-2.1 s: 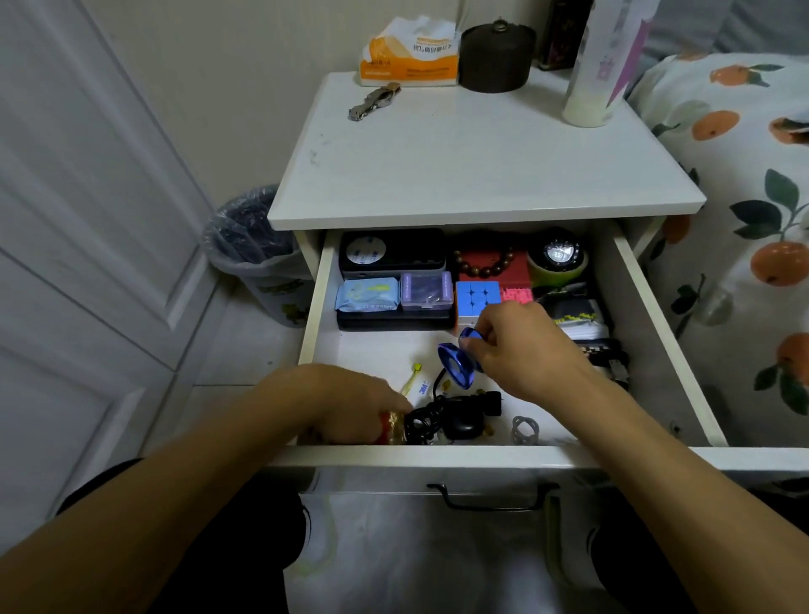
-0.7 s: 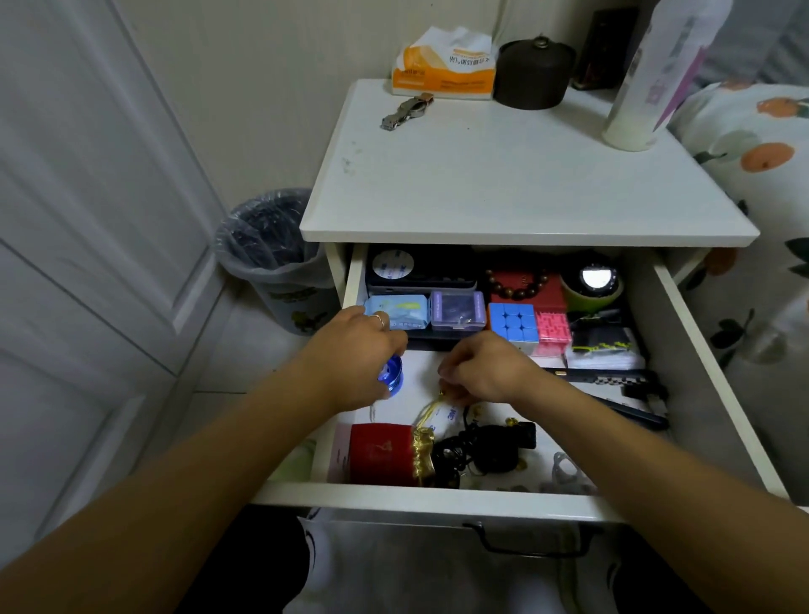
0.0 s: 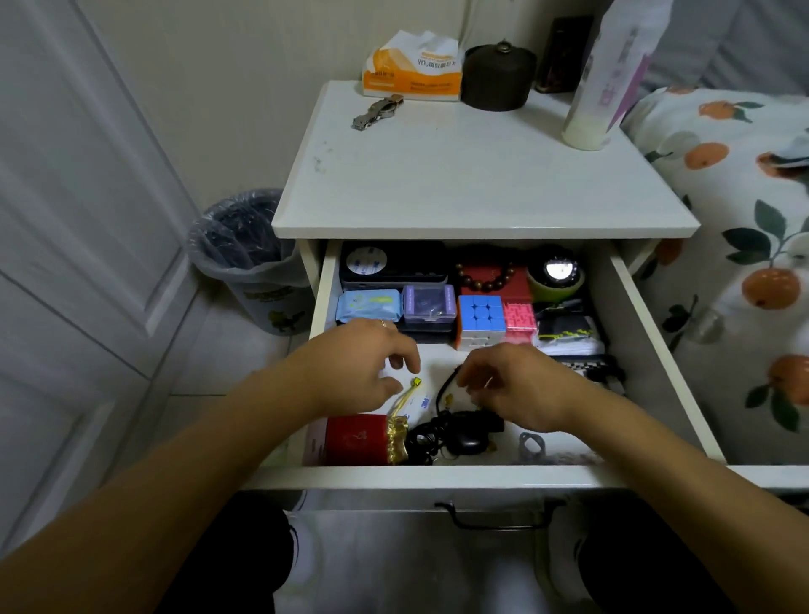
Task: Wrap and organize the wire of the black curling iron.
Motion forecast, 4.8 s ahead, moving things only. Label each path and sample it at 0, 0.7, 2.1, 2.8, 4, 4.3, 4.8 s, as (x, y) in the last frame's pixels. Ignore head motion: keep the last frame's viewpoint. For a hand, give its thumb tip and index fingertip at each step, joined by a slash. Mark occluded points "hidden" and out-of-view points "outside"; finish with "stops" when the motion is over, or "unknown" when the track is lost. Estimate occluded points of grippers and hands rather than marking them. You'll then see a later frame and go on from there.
small black rounded case: (466, 437) (469, 423) (410, 352) (413, 359) hidden hidden hidden
red pouch with gold trim: (362, 439) (362, 439) (401, 400) (423, 441) stops
black curling iron with cord: (579, 367) (579, 367) (579, 367) (579, 367) (502, 375) (484, 381) (466, 376)
left hand: (403, 382)/(420, 365) (404, 432)/(416, 412) (409, 342)/(386, 339) (409, 354)/(412, 334) (463, 330)/(472, 351) (466, 369)/(453, 396) (457, 391)/(453, 373)
right hand: (472, 392)/(456, 383) (484, 442)/(475, 413) (474, 418)/(417, 408) (470, 404)/(438, 391) (510, 372)/(488, 339) (491, 372)/(496, 391) (485, 371)/(479, 382)

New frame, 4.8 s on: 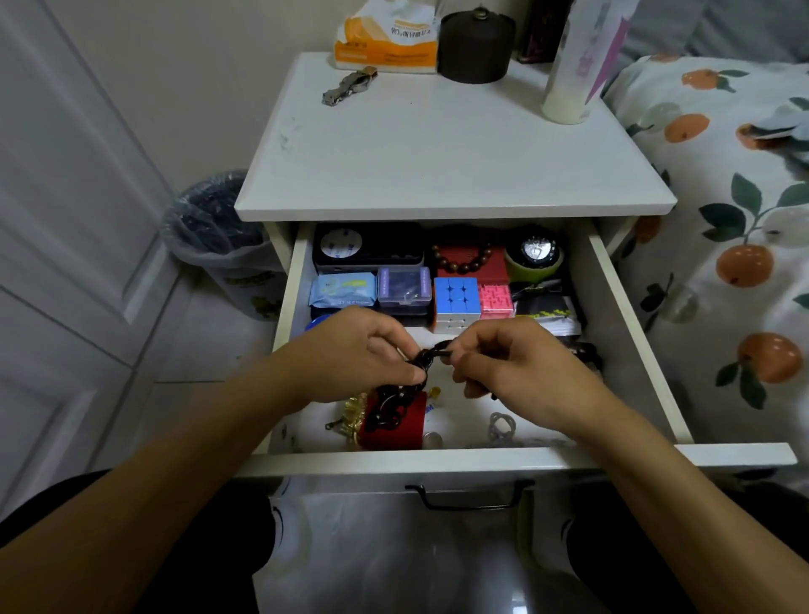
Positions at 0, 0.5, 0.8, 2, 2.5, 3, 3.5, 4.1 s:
black curling iron with cord: (426, 361) (427, 343) (428, 346) (446, 373) (436, 372) (449, 363) (466, 353) (473, 357)
left hand: (424, 375)/(421, 357) (426, 362)/(429, 335) (432, 363)/(443, 333) (421, 368)/(428, 365) (428, 377)/(435, 368) (445, 380)/(464, 343) (461, 340)/(455, 328) (435, 329)/(447, 326)
right hand: (452, 354)/(445, 366) (445, 349)/(434, 349) (448, 344)/(438, 344) (457, 358)/(438, 366) (461, 371)/(455, 382) (483, 339)/(477, 348) (460, 361)/(480, 348) (486, 332)/(469, 343)

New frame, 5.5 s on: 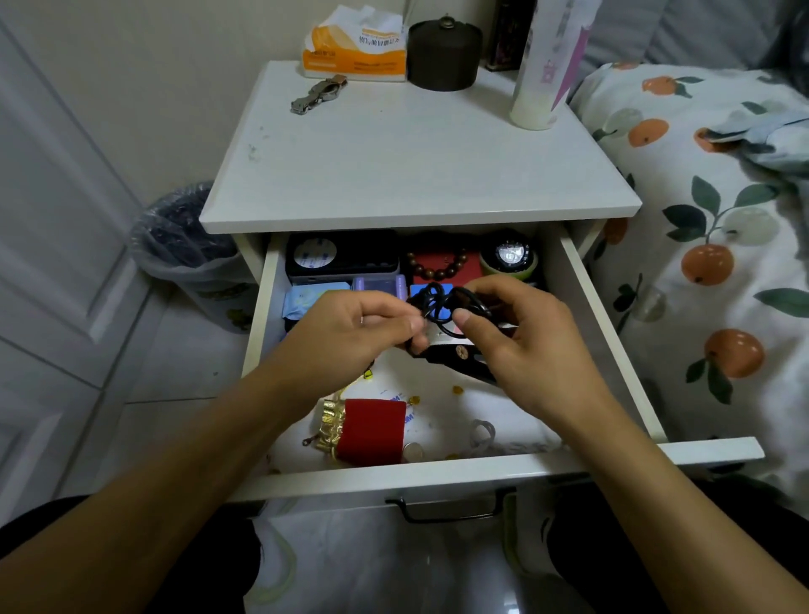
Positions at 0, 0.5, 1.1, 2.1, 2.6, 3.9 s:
black curling iron with cord: (453, 352) (446, 378) (449, 365) (455, 378) (440, 365) (428, 342)
left hand: (416, 319)/(425, 319) (418, 322)/(421, 332) (412, 307)/(420, 324) (408, 294)/(417, 300) (415, 313)/(422, 322) (411, 299)/(412, 306)
right hand: (456, 311)/(451, 302) (450, 323)/(443, 293) (456, 308)/(451, 279) (441, 336)/(442, 306) (434, 330)/(443, 328) (426, 322)/(453, 338)

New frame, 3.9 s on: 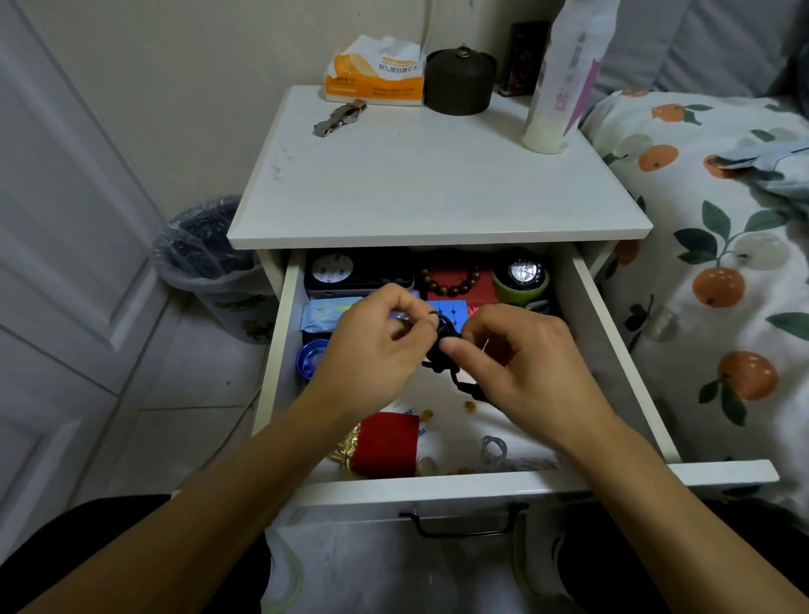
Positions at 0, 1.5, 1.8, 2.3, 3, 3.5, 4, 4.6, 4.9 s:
black curling iron with cord: (445, 358) (454, 371) (435, 365) (434, 309) (458, 369) (445, 376) (429, 380) (452, 395) (440, 410)
left hand: (429, 316)/(429, 323) (423, 313)/(427, 321) (421, 305)/(430, 321) (407, 325)/(413, 291) (420, 317)/(425, 309) (417, 335)/(424, 327) (412, 334)/(422, 325) (416, 331)/(422, 332) (415, 350)/(421, 346)
right hand: (444, 339)/(469, 355) (477, 308)/(474, 347) (460, 349)/(468, 364) (476, 342)/(460, 326) (457, 335)/(443, 287) (447, 328)/(446, 321) (435, 343)/(430, 340) (450, 332)/(435, 319) (446, 353)/(434, 346)

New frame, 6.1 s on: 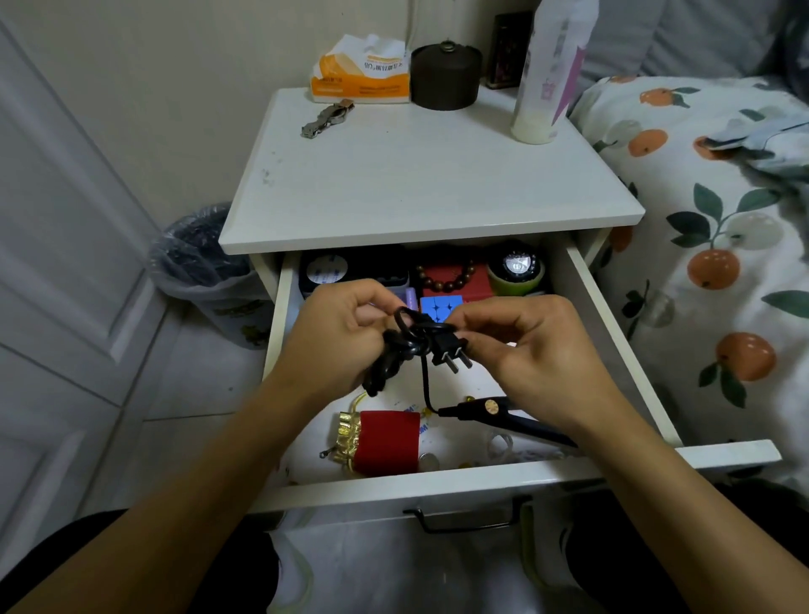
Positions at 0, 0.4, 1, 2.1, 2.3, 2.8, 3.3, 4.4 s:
black curling iron with cord: (480, 409) (475, 406) (455, 409) (456, 414) (446, 407) (463, 405) (476, 423) (432, 397)
left hand: (387, 328)/(404, 323) (397, 327)/(411, 323) (403, 324)/(424, 321) (391, 311)/(394, 315) (389, 301)/(398, 303) (395, 296)/(408, 310) (403, 338)/(420, 330) (379, 306)/(382, 288)
right hand: (454, 334)/(442, 343) (462, 360)/(454, 358) (429, 375)/(438, 362) (441, 348)/(448, 354) (429, 346)/(449, 357) (445, 335)/(451, 346) (430, 369)/(453, 363) (423, 373)/(422, 353)

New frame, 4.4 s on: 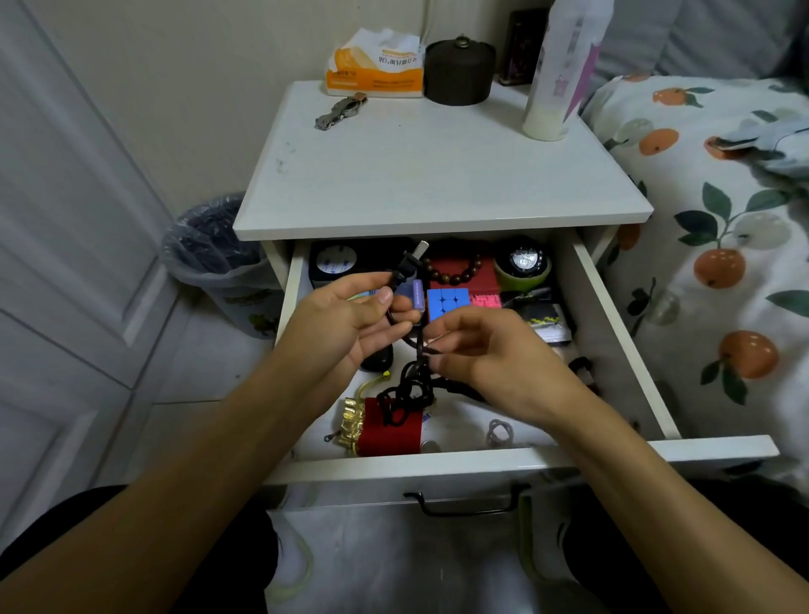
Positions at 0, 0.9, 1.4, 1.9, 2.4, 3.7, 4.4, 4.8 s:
black curling iron with cord: (436, 384) (465, 379) (475, 369) (470, 387) (473, 376) (452, 391) (452, 394) (464, 390)
left hand: (386, 293)/(390, 276) (426, 340)/(440, 315) (428, 318)/(403, 339) (431, 325)/(396, 334) (436, 338)/(444, 292) (423, 316)/(432, 313) (433, 343)/(442, 316) (429, 326)/(434, 317)
right hand: (427, 360)/(427, 340) (458, 313)/(449, 303) (475, 312)/(472, 321) (495, 298)/(493, 303) (481, 299)/(476, 306) (457, 340)/(454, 329) (450, 342)/(465, 352) (460, 328)/(458, 326)

